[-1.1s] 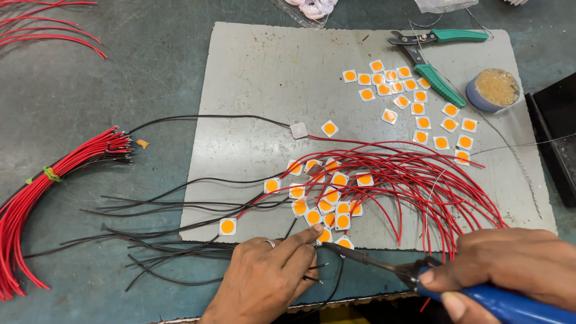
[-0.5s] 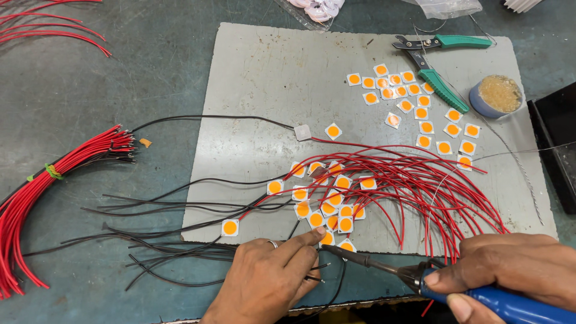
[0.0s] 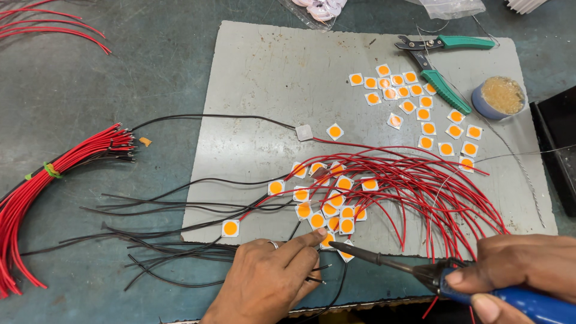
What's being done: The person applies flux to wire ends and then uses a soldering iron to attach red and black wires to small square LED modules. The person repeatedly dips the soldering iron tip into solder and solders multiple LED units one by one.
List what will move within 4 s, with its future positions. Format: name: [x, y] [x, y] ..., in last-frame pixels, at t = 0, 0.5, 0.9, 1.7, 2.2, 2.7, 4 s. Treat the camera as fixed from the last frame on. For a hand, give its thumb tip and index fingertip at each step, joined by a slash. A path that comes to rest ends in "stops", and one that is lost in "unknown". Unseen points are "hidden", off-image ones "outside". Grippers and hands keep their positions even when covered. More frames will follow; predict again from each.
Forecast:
blue-handled soldering iron: [452, 282] [440, 216] [370, 207] [361, 234] [374, 206] [361, 217] [432, 251]
bunch of loose black wires: [219, 253] [216, 252] [192, 253] [206, 272] [209, 270] [207, 267] [194, 272]
square white and orange LED module: [327, 239] [327, 240] [336, 223] [337, 254] [339, 243] [327, 250] [327, 250]
left hand: [315, 272]/[303, 265] [313, 271]/[303, 263] [280, 226]/[268, 209] [301, 266]/[303, 253] [306, 253]/[300, 248] [313, 243]/[310, 221] [309, 244]/[294, 241]
right hand: [471, 295]/[463, 276] [460, 266]/[447, 226] [347, 240]/[358, 216] [333, 267]/[353, 247] [344, 241]/[360, 212] [346, 247]/[353, 225] [443, 267]/[436, 250]

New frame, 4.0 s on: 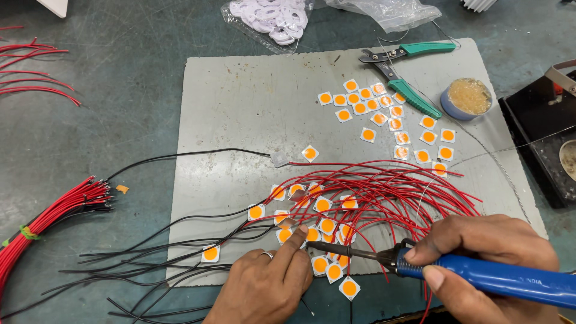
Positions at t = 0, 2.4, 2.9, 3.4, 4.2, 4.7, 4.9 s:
blue-handled soldering iron: [423, 264] outside outside outside [466, 257] [474, 254] [462, 254]
right hand: [435, 280]/[427, 261] outside outside outside [501, 263]/[487, 247] [519, 260]/[498, 242] [496, 259]/[481, 242]

